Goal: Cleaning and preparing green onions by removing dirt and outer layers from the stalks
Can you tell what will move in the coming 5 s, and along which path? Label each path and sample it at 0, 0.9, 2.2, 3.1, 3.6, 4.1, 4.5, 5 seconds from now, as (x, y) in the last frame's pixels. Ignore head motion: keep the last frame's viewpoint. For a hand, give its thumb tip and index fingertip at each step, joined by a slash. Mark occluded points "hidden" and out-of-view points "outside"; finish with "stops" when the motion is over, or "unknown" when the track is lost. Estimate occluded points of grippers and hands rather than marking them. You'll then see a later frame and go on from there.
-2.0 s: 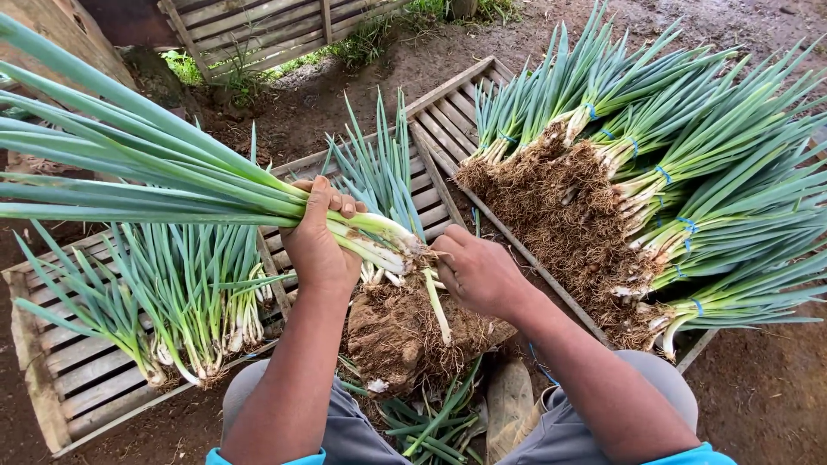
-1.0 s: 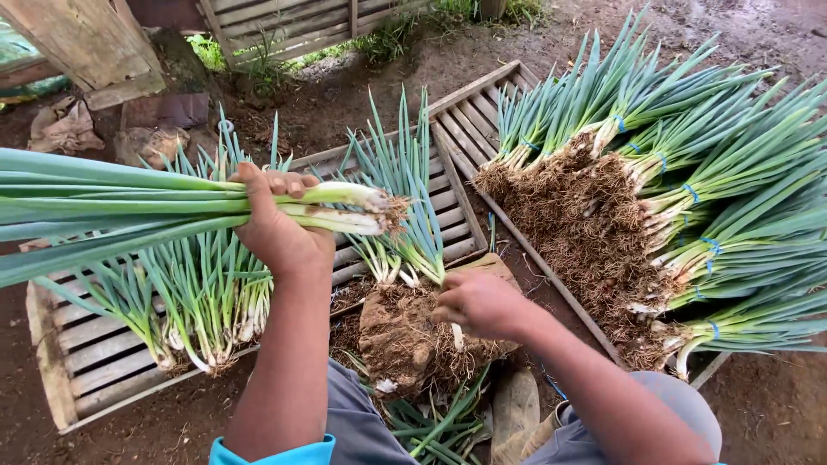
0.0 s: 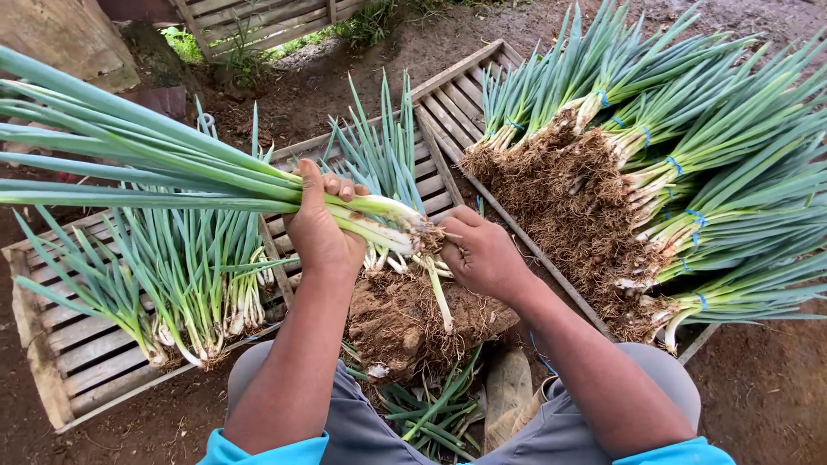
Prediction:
bunch of green onions: (220, 178) (181, 187) (303, 132) (265, 136) (294, 141) (296, 139) (265, 137) (270, 138)
single long green onion: (413, 217) (413, 217) (420, 130) hidden hidden hidden hidden hidden
left hand: (304, 161)/(309, 175) (250, 157)/(246, 170) (322, 167)/(365, 177) (364, 172)/(336, 176) (380, 175)/(349, 181) (384, 175)/(345, 163) (360, 167)/(329, 170) (374, 173)/(348, 177)
right hand: (446, 239)/(442, 245) (448, 287)/(446, 272) (418, 249)/(433, 227) (408, 272)/(405, 250) (412, 254)/(409, 255) (411, 269)/(412, 261) (426, 266)/(428, 263) (407, 265)/(407, 238)

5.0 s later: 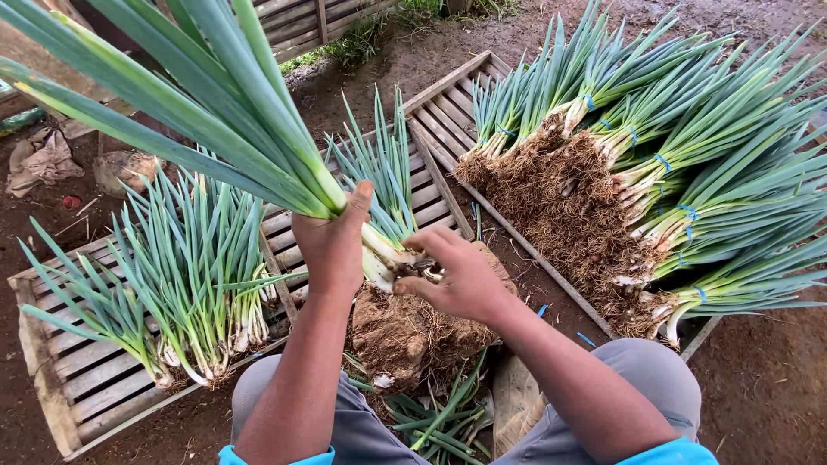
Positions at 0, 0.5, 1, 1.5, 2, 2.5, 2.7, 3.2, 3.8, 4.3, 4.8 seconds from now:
bunch of green onions: (269, 155) (285, 162) (278, 161) (274, 162) (264, 160) (262, 161) (263, 160) (258, 162) (282, 161) (278, 180) (257, 175)
left hand: (370, 183)/(345, 189) (386, 193)/(362, 200) (379, 190)/(354, 190) (376, 193)/(353, 188) (369, 194)/(345, 183) (359, 194)/(337, 180) (356, 193)/(336, 180) (356, 193)/(334, 178) (386, 213)/(365, 192) (384, 215)/(368, 202) (368, 206)/(335, 179)
right hand: (406, 271)/(405, 245) (424, 259)/(416, 246) (431, 254)/(425, 240) (438, 259)/(431, 250) (447, 258)/(438, 251) (446, 256)/(442, 249) (444, 258)/(442, 249) (441, 259)/(442, 252) (425, 259)/(427, 253) (426, 272)/(420, 258) (435, 264)/(430, 257)

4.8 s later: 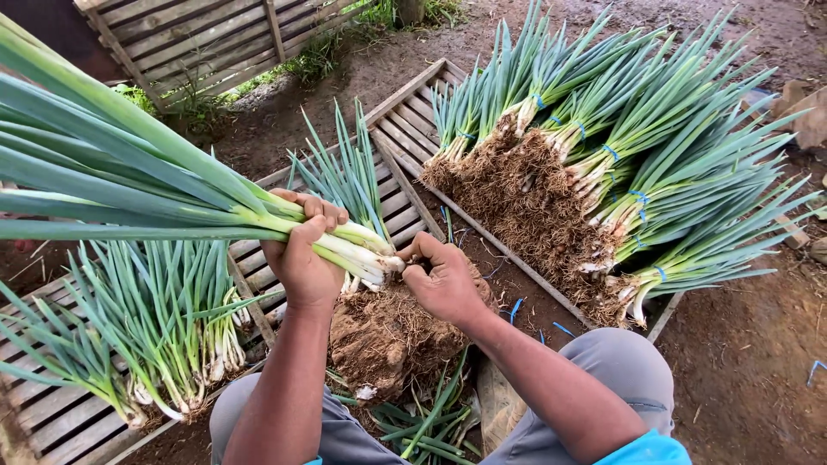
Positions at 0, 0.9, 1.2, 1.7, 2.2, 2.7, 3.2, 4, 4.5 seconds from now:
bunch of green onions: (207, 200) (159, 213) (155, 204) (209, 178) (211, 179) (206, 180) (200, 183) (216, 169) (252, 158)
leafy green onion with roots: hidden (337, 236) (337, 236) (337, 236) (337, 236) (337, 236) (337, 236) (353, 184) (364, 160)
left hand: (325, 220)/(289, 197) (265, 209)/(234, 199) (271, 208)/(233, 200) (295, 212)/(269, 199) (289, 209)/(270, 198) (279, 208)/(261, 200) (271, 205)/(250, 202) (281, 192)/(273, 206) (300, 197)/(305, 204)
right hand: (399, 270)/(394, 264) (435, 303)/(423, 299) (424, 349)/(429, 346) (464, 302)/(480, 277) (492, 290)/(487, 281) (481, 299)/(485, 279) (451, 247)/(454, 243) (394, 241)/(397, 228) (377, 252)/(396, 196)

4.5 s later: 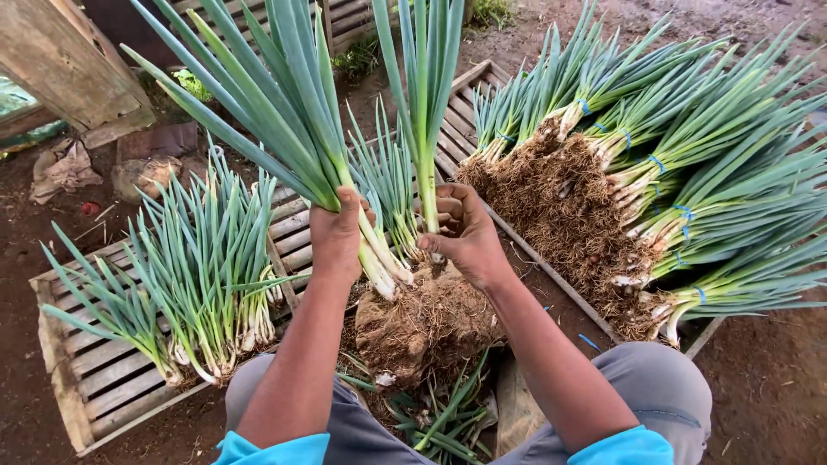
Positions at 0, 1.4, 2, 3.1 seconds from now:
bunch of green onions: (304, 142) (252, 154) (231, 161) (225, 162)
left hand: (345, 182)/(347, 190) (348, 190)/(316, 178) (338, 186)/(305, 176) (335, 195)/(310, 183)
right hand: (412, 240)/(436, 188) (417, 260)/(422, 222) (417, 268)/(420, 228) (422, 254)/(433, 198)

